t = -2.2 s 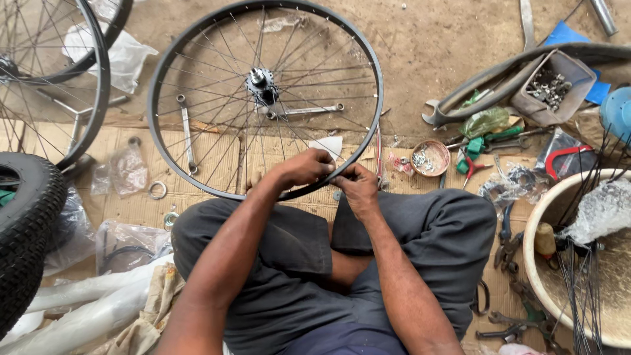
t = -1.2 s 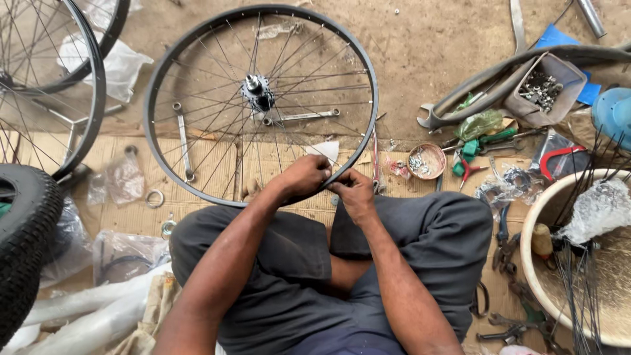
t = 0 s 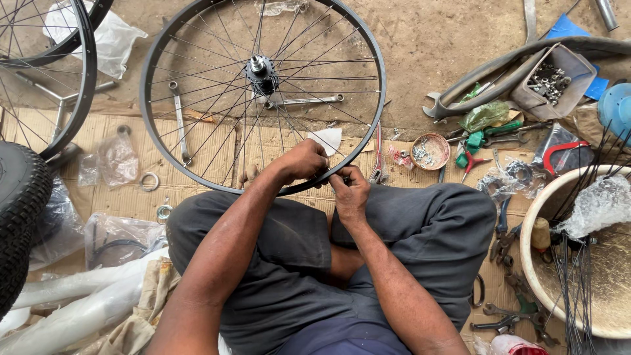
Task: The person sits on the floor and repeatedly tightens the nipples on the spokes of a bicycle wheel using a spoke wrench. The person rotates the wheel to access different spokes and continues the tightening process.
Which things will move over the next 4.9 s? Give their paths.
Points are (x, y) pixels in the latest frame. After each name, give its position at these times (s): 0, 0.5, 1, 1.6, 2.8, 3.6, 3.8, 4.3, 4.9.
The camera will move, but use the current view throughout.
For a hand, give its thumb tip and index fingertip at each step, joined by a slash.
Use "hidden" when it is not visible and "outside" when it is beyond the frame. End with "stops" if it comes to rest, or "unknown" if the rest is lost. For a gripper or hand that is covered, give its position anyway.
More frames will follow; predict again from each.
black spoked bicycle wheel: (263, 91) (260, 91) (262, 90) (261, 90) (261, 91) (279, 96) stops
left hand: (327, 164)/(327, 170) (330, 162)/(329, 169) (334, 160)/(323, 168) (335, 159)/(324, 168) (335, 161)/(322, 170) (306, 122)/(288, 120) (297, 107)/(293, 105) (286, 103)/(294, 105) (293, 105)/(300, 111)
right hand: (332, 174)/(335, 175) (331, 172)/(335, 170) (335, 175)/(336, 172) (333, 176)/(334, 171) (332, 177)/(332, 174) (338, 151)/(346, 152) (309, 113)/(313, 84) (310, 91)/(312, 90) (318, 165)/(326, 165)

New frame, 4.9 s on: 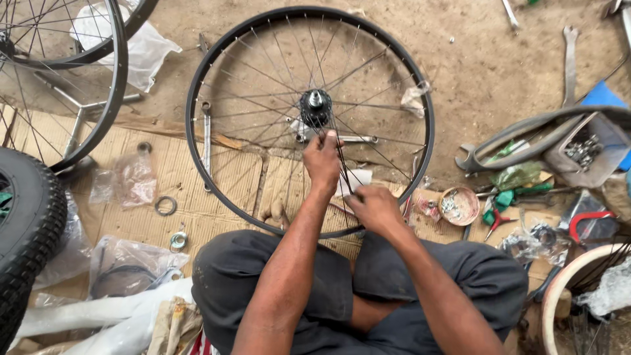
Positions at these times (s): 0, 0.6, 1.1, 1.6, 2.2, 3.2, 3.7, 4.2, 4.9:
left hand: (328, 131)/(334, 138) (324, 138)/(328, 144) (324, 148)/(320, 159) (315, 145)/(323, 144) (322, 211)/(314, 207) (365, 194)/(356, 197) (359, 206)/(350, 205) (372, 217)/(368, 215) (371, 213)/(362, 213)
right hand: (350, 198)/(357, 198) (372, 193)/(380, 193) (431, 159)/(424, 162) (437, 196)/(433, 188) (372, 221)/(369, 217) (363, 219)/(367, 219) (364, 218)/(369, 218) (370, 225)/(376, 222) (370, 222)/(373, 221)

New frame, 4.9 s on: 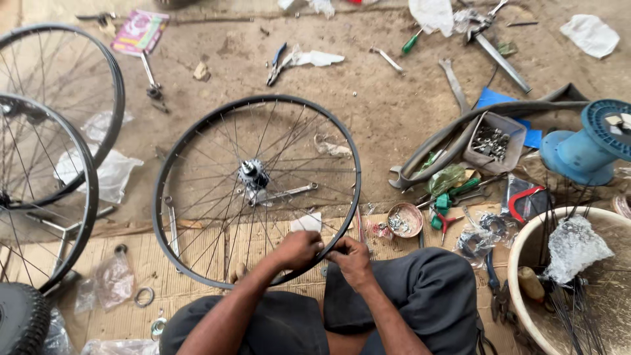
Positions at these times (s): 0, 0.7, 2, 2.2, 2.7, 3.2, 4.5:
black spoked bicycle wheel: (256, 188) (256, 193) (255, 188) (247, 188) (248, 186) (246, 179) (246, 182)
left hand: (323, 244)/(318, 247) (321, 244)/(313, 250) (313, 248)/(303, 256) (282, 256)/(278, 258) (312, 244)/(307, 247) (309, 234)/(308, 242) (313, 239)/(310, 244)
right hand: (327, 253)/(329, 251) (324, 255)/(325, 254) (319, 257)/(320, 256) (358, 230)/(355, 228) (340, 235)/(337, 232) (326, 246)/(325, 238) (316, 249)/(319, 245)

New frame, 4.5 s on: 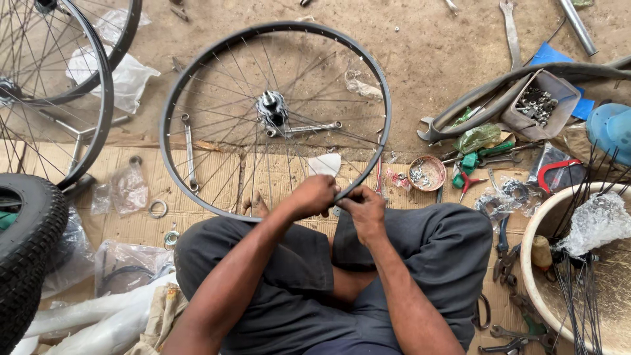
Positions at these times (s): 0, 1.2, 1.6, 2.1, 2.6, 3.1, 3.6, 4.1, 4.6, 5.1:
black spoked bicycle wheel: (275, 119) (293, 114) (294, 114) (291, 114) (293, 114) (292, 114) (292, 114) (275, 118) (273, 118) (269, 121)
left hand: (338, 190)/(333, 194) (343, 194)/(334, 198) (345, 197)/(336, 201) (343, 191)/(333, 196) (338, 197)/(336, 197) (338, 195)/(333, 201) (339, 199)/(330, 198) (315, 209)/(301, 212) (294, 149)/(281, 150) (277, 135)/(281, 134)
right hand: (339, 200)/(343, 196) (345, 207)/(348, 205) (344, 207)/(347, 206) (344, 206)/(346, 203) (343, 207)/(345, 205) (342, 206)/(344, 204) (340, 207)/(341, 204) (323, 225)/(324, 219) (340, 139)/(344, 126) (302, 126)/(307, 120)

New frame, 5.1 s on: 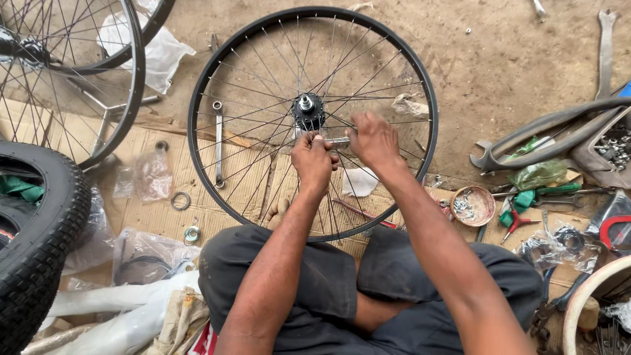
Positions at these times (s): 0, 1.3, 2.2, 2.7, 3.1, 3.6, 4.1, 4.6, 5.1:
black spoked bicycle wheel: (312, 121) (308, 123) (322, 123) (318, 120) (332, 114) (323, 117) stops
left hand: (319, 138)/(323, 137) (332, 144)/(334, 142) (330, 154)/(332, 154) (335, 182)/(334, 183) (358, 207)/(351, 206) (369, 197)/(362, 199) (375, 197)/(368, 199) (376, 196)/(369, 197) (371, 207)/(364, 200)
right hand: (348, 131)/(354, 125) (337, 198)/(344, 206) (405, 212)/(400, 205) (374, 217)/(375, 217) (400, 208)/(401, 208) (379, 227)/(381, 223) (368, 224)/(372, 227) (374, 220)/(379, 219) (378, 217)/(383, 216)

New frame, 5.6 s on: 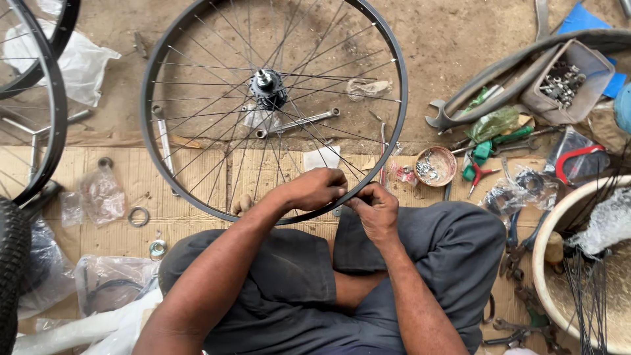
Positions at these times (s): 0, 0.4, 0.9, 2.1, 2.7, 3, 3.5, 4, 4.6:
black spoked bicycle wheel: (273, 102) (273, 99) (273, 98) (271, 96) (276, 111) (268, 114) (266, 114) (271, 107) (267, 103)
handful of silver spoke nipples: hidden hidden hidden hidden hidden hidden hidden (433, 155) (482, 153)
left hand: (345, 189)/(338, 190) (346, 184)/(336, 186) (343, 184)/(337, 184) (340, 183)/(330, 187) (333, 197)/(315, 199) (320, 191)/(316, 183) (332, 197)/(327, 195) (341, 183)/(336, 192) (339, 175)/(335, 186)
right hand: (350, 199)/(355, 197) (349, 194)/(353, 193) (348, 195)/(352, 193) (343, 194)/(348, 193) (379, 187)/(379, 177) (428, 156)/(427, 146) (423, 146)/(425, 143) (436, 146)/(438, 145) (491, 145)/(492, 137)

